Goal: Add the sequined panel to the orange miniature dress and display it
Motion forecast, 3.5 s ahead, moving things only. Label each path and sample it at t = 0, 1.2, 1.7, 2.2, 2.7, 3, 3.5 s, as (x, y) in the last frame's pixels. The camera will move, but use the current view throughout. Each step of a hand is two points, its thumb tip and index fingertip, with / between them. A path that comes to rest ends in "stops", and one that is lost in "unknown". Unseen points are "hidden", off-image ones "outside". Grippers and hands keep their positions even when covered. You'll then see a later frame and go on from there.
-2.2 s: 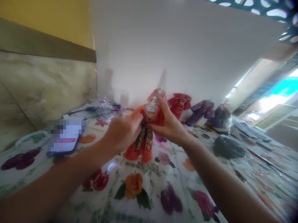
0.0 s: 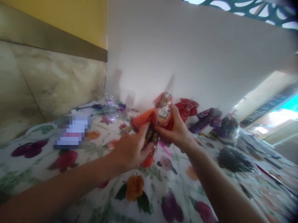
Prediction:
orange miniature dress with sequined panel: (153, 130) (152, 131) (152, 135) (157, 136) (153, 130) (150, 105) (145, 97)
left hand: (150, 142)/(149, 123) (153, 145)/(150, 126) (148, 118)/(151, 111) (170, 106)/(168, 106) (163, 97)/(158, 99) (160, 80)/(156, 80) (150, 78)/(149, 78)
right hand: (155, 127)/(165, 98) (154, 126)/(165, 98) (161, 122)/(167, 98) (187, 135)/(188, 120) (196, 157)/(195, 140) (195, 165)/(191, 148) (196, 163)/(189, 150)

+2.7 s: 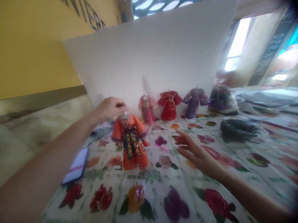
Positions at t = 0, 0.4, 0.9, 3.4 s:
orange miniature dress with sequined panel: (131, 139) (128, 116) (127, 109) (129, 112)
left hand: (128, 108)/(126, 111) (126, 93)/(123, 95) (123, 92)/(122, 93) (130, 118)/(128, 118)
right hand: (179, 148)/(176, 131) (182, 156)/(177, 140) (184, 153)/(179, 142) (183, 154)/(178, 145)

